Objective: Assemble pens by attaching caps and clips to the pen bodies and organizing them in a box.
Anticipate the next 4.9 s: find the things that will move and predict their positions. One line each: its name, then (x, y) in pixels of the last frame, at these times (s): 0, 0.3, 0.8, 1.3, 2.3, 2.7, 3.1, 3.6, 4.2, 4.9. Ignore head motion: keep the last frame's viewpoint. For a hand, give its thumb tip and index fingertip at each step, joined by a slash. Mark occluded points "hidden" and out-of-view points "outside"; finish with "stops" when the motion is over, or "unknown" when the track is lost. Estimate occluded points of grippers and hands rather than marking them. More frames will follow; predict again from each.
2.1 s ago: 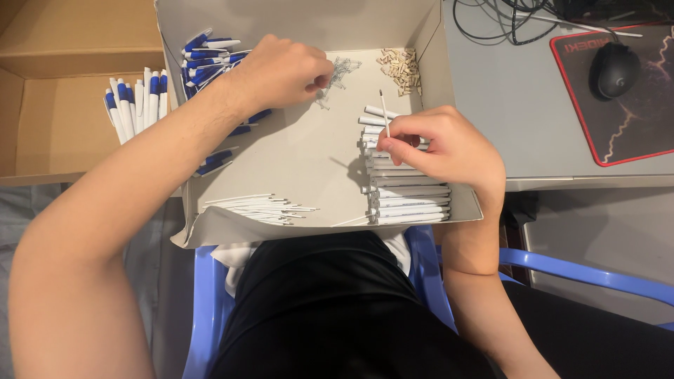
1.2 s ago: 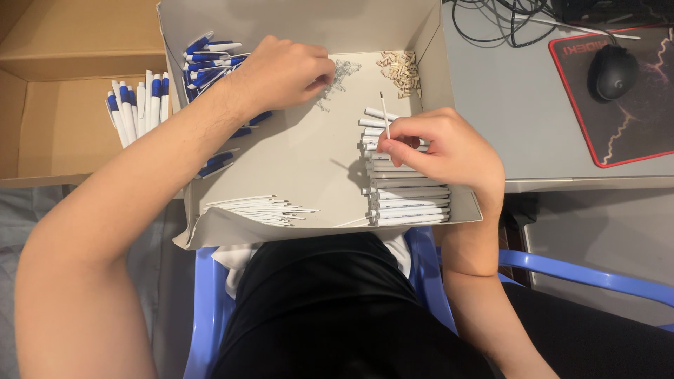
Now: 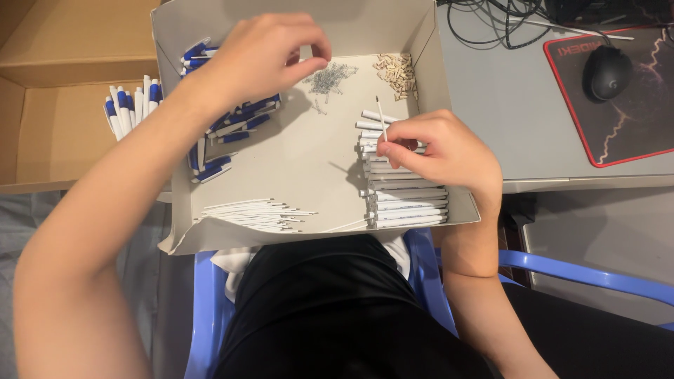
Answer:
thin white ink refill: (384, 131) (381, 135) (376, 140) (376, 141) (374, 142) (375, 149) (377, 150) (384, 120) stops
small metal spring: (326, 63) (344, 95) (353, 105) (352, 102) (358, 117) (363, 107) (367, 99) (372, 89) (380, 87) (378, 89)
left hand: (321, 62)/(320, 66) (334, 89)/(335, 92) (340, 91)/(338, 97) (338, 84)/(337, 90) (351, 108)/(352, 114) (354, 132)/(350, 133) (357, 140)/(359, 133) (299, 85)/(323, 70) (328, 100)/(342, 97) (357, 105)/(355, 117)
right hand: (382, 145)/(393, 160) (380, 149)/(399, 161) (378, 156)/(394, 167) (377, 156)/(394, 167) (376, 156)/(390, 167) (376, 156)/(391, 168) (377, 156)/(387, 166) (385, 133)/(386, 152) stops

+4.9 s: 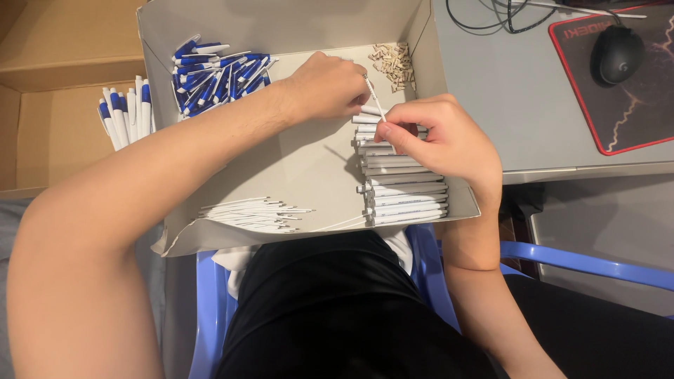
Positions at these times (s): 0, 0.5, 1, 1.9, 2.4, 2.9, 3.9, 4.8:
thin white ink refill: (380, 111) (380, 112) (378, 111) (358, 144) (339, 146) hidden hidden hidden
small metal spring: (368, 80) (366, 81) (362, 84) (332, 139) hidden hidden hidden hidden
white pen barrel: (383, 114) (380, 103) (303, 61) (300, 142) (300, 151) (301, 147) (292, 137) (306, 154)
left hand: (352, 98)/(351, 110) (357, 88)/(359, 90) (314, 50)/(314, 46) (323, 151)/(317, 138) (322, 156)/(319, 152) (317, 148)/(316, 143) (297, 131)/(294, 116) (296, 148)/(310, 134)
right hand: (380, 126)/(381, 144) (379, 126)/(380, 144) (377, 124)/(383, 146) (368, 148)/(358, 150) (365, 143)/(351, 148) (336, 139)/(314, 127) (309, 142)/(332, 143) (324, 159)/(348, 149)

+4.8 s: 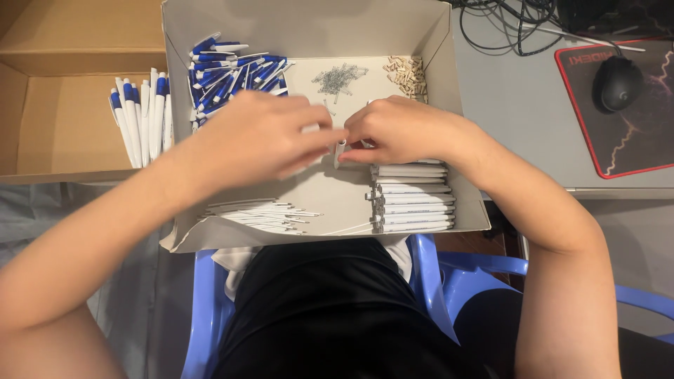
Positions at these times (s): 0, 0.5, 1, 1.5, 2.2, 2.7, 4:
small beige click insert: hidden hidden hidden hidden (367, 97) (344, 134) hidden
left hand: (320, 147)/(336, 133) (318, 155)/(337, 140) (318, 149)/(333, 139) (333, 150)/(335, 150) (329, 149)/(330, 142) (331, 154)/(329, 152) (299, 142)/(298, 129)
right hand: (343, 160)/(366, 152) (386, 83)/(395, 85) (412, 75)/(410, 86) (410, 93)/(411, 102) (372, 97)/(378, 95) (356, 139)/(344, 129) (354, 137)/(341, 146)

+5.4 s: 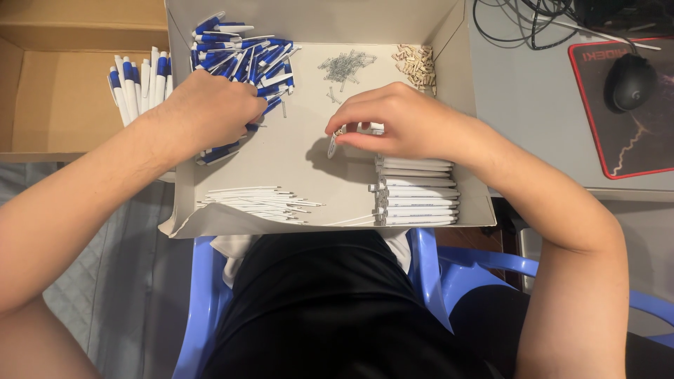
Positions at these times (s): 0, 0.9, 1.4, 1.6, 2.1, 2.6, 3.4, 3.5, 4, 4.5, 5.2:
white pen barrel: (333, 144) (335, 147) (335, 149) (334, 149) (334, 149) (351, 120) (357, 122) (359, 118) (365, 109) (356, 125) (359, 127)
blue pen cap with white clip: (253, 123) (334, 125) (330, 117) (327, 119) (326, 122) (297, 110) (301, 124) (307, 118) (297, 116) (291, 130) (298, 128)
left hand: (237, 123)/(243, 119) (284, 111)/(308, 112) (282, 111)/(327, 123) (287, 113)/(324, 125) (289, 118)/(323, 128) (298, 118)/(301, 103) (310, 132)/(325, 110) (316, 129)/(330, 104) (309, 119)/(321, 118) (304, 137)/(323, 120) (310, 129)/(322, 129)
right hand: (339, 143)/(329, 136) (337, 155)/(330, 146) (339, 155)/(325, 146) (338, 155)/(324, 150) (339, 156)/(329, 152) (342, 127)/(343, 126) (345, 128)/(339, 123) (346, 124)/(342, 111) (372, 126)/(361, 105) (397, 125)/(387, 123) (400, 127)/(400, 127)

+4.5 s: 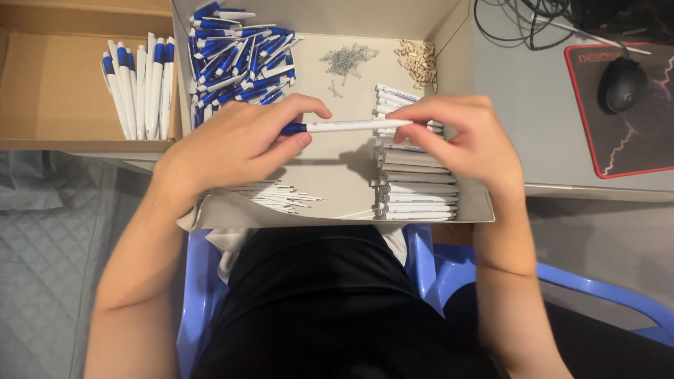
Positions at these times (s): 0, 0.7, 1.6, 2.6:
left hand: (305, 136)/(324, 119) (311, 128)/(322, 128) (321, 136)/(323, 140) (322, 137)/(336, 136)
right hand: (400, 127)/(389, 124) (401, 129)/(402, 128) stops

